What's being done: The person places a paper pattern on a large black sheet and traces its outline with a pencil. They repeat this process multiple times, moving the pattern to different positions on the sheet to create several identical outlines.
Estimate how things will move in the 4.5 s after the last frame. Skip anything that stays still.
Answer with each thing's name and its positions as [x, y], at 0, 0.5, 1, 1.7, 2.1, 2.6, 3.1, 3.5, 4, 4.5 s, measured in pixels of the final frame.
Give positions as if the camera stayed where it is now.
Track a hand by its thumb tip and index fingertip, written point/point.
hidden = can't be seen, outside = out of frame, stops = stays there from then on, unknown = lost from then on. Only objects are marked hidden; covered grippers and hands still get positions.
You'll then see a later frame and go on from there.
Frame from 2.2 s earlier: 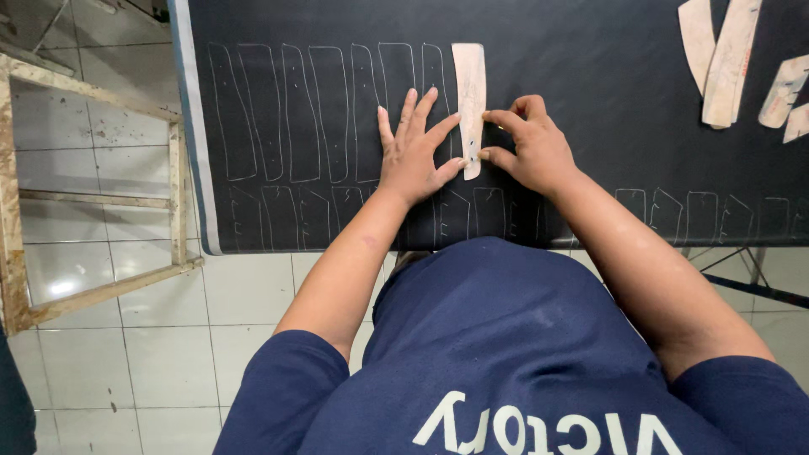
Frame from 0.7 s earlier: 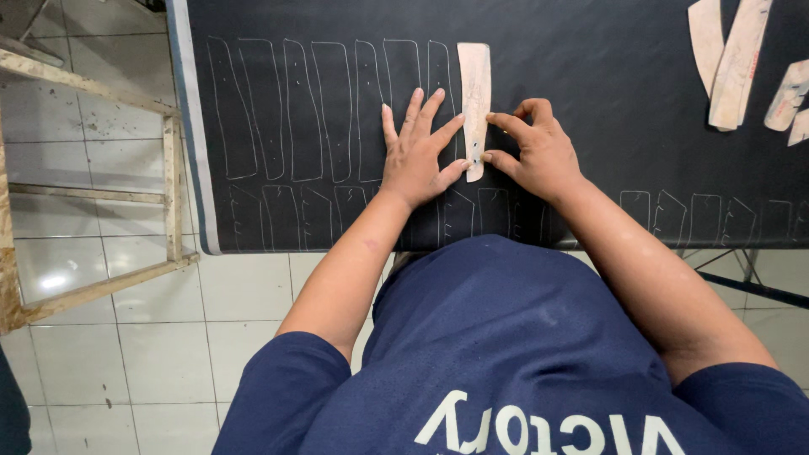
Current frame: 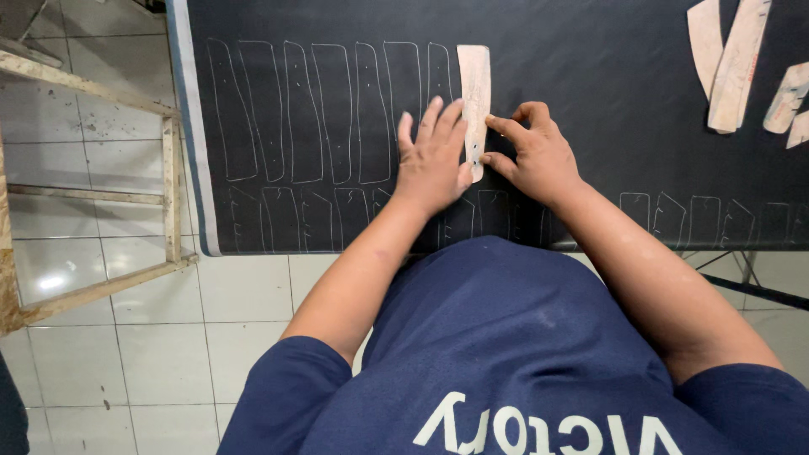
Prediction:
thin yellow pencil: hidden hidden [460, 80] [482, 43] [498, 63] [492, 169] [487, 182] [480, 187] [477, 125] [488, 152]
left hand: [468, 173]/[467, 125] [482, 163]/[471, 128] [486, 162]/[472, 136] [482, 167]/[479, 157] [471, 161]/[479, 138] [471, 169]/[478, 135] [470, 172]/[478, 129] [469, 162]/[479, 130] [463, 132]/[475, 126] [466, 147]/[474, 128]
right hand: [485, 161]/[492, 122] [473, 104]/[476, 102] [458, 79]/[465, 76] [483, 34]/[486, 32] [500, 58]/[504, 54] [496, 174]/[496, 170] [486, 190]/[487, 182] [484, 195]/[481, 187] [480, 132]/[482, 128] [491, 161]/[489, 155]

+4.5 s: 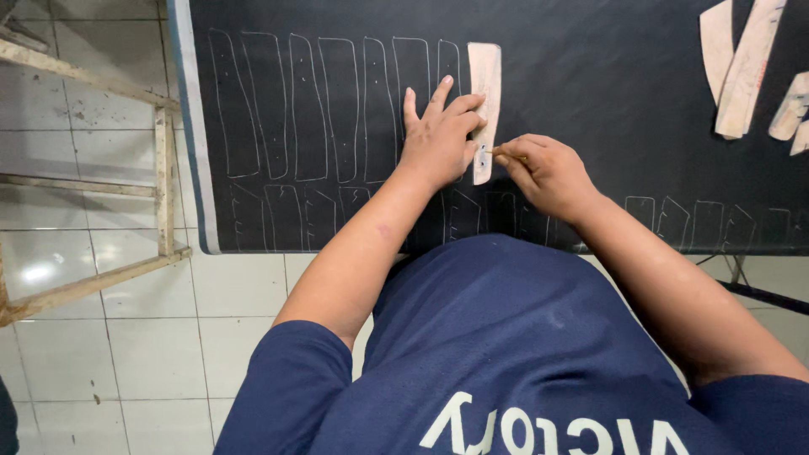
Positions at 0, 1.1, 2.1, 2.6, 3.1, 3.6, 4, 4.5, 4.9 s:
tapered beige paper pattern: [487, 111] [462, 70] [513, 115] [513, 116] [513, 117] [513, 118] [513, 117] [519, 116] [522, 119]
thin yellow pencil: [497, 152] [561, 146] [541, 149] [545, 150] [547, 151] [544, 154] [536, 132] [514, 124] [523, 78]
left hand: [472, 145]/[482, 127] [442, 115]/[436, 102] [494, 164]/[499, 123] [496, 166]/[499, 128] [496, 167]/[500, 129] [495, 167]/[504, 146] [497, 168]/[502, 156] [513, 174]/[508, 140] [511, 183]/[509, 178]
right hand: [500, 161]/[498, 155] [556, 153]/[541, 149] [526, 151]/[524, 141] [529, 152]/[522, 143] [530, 153]/[523, 145] [528, 156]/[523, 146] [541, 133]/[532, 126] [513, 115]/[517, 116] [522, 75]/[528, 74]

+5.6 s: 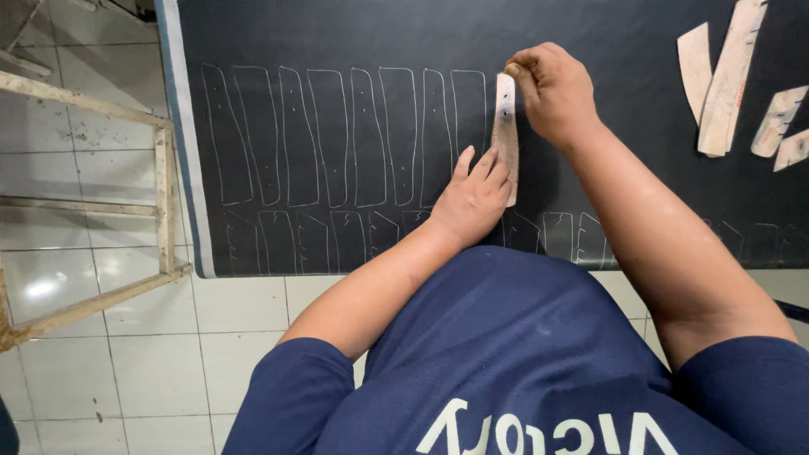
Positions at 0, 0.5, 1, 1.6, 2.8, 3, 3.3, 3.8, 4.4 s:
thin yellow pencil: [512, 68] [525, 122] [526, 200] [503, 211] [521, 70] [519, 72] [520, 91] [524, 99] [565, 103]
left hand: [501, 194]/[503, 182] [497, 186]/[505, 172] [492, 177]/[507, 160] [495, 164]/[504, 160] [493, 178]/[514, 145] [495, 177]/[513, 144] [495, 177]/[514, 144] [494, 175]/[513, 144] [497, 172]/[511, 138]
right hand: [511, 66]/[514, 64] [527, 122]/[533, 117] [532, 202]/[532, 198] [503, 215]/[503, 209] [527, 71]/[521, 66] [529, 71]/[529, 68] [531, 82]/[530, 82] [527, 99]/[529, 96] [563, 105]/[560, 103]

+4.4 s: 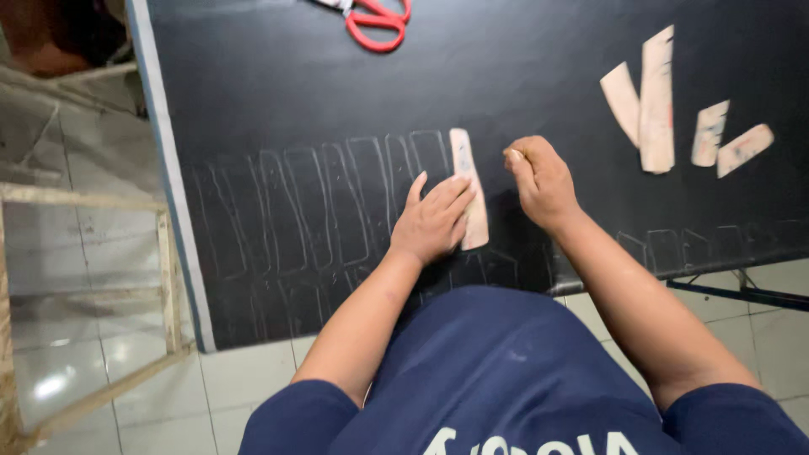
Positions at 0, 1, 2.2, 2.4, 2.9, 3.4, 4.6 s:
tapered beige paper pattern: [470, 190] [466, 199] [437, 178] [503, 194] [496, 174] stops
thin yellow pencil: [513, 153] [595, 168] [590, 154] [574, 167] [525, 187] [523, 191] [516, 195]
left hand: [466, 219]/[473, 188] [465, 221]/[461, 182] [439, 214]/[420, 195] [457, 211]/[453, 206] [487, 214]/[474, 169] [488, 217]/[479, 175] [488, 215]/[482, 173]
right hand: [512, 155]/[510, 154] [596, 176]/[604, 152] [585, 164]/[591, 150] [563, 175]/[558, 174] [503, 198]/[510, 193] [510, 204]/[511, 182] [506, 209]/[506, 181]

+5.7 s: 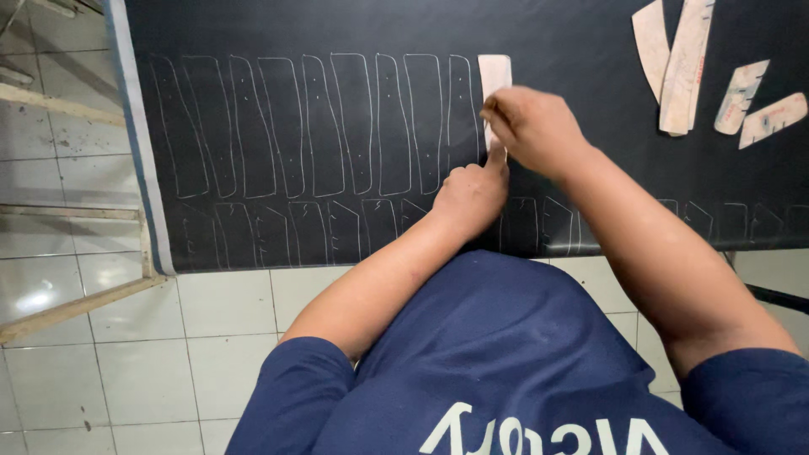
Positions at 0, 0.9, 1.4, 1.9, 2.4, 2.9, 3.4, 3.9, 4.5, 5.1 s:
tapered beige paper pattern: [494, 123] [498, 122] [497, 123] [497, 124] [496, 123] [497, 123] [498, 123] [495, 120] [519, 110] [530, 133]
thin yellow pencil: [485, 114] [521, 56] [515, 179] [502, 199] [499, 146] [508, 153] [510, 168] [534, 103] [550, 95] [557, 126]
left hand: [503, 174]/[492, 137] [495, 175]/[498, 156] [494, 181]/[503, 143] [490, 181]/[499, 142] [476, 142]/[493, 141] [488, 147]/[494, 142] [487, 150]/[496, 142] [490, 162]/[494, 136] [488, 159]/[483, 103] [501, 168]/[501, 123]
right hand: [486, 111]/[491, 109] [526, 53]/[530, 53] [523, 183]/[524, 177] [507, 205]/[507, 198] [502, 158]/[504, 151] [514, 152]/[514, 147] [511, 170]/[513, 166] [530, 127]/[518, 114] [543, 109]/[534, 106] [544, 148]/[558, 124]

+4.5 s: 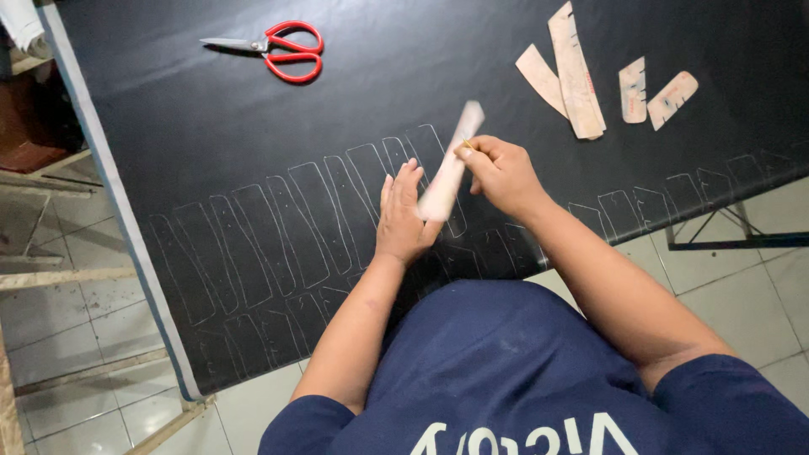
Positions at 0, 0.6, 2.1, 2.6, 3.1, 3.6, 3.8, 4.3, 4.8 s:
tapered beige paper pattern: [450, 166] [470, 179] [457, 174] stops
thin yellow pencil: [469, 147] [489, 166] [483, 190] [485, 186] [487, 185] [486, 186] [486, 187] [467, 150] [449, 173]
left hand: [441, 211]/[419, 169] [454, 215]/[440, 179] [455, 216]/[443, 182] [458, 213]/[449, 181] [462, 217]/[451, 185] [461, 215]/[449, 183] [462, 215]/[449, 183] [474, 208]/[461, 188] [480, 201]/[460, 186]
right hand: [467, 160]/[461, 159] [486, 186]/[490, 164] [485, 207]/[474, 183] [485, 204]/[477, 179] [486, 206]/[477, 180] [487, 206]/[477, 180] [486, 206]/[476, 180] [469, 157]/[467, 151] [446, 176]/[451, 173]

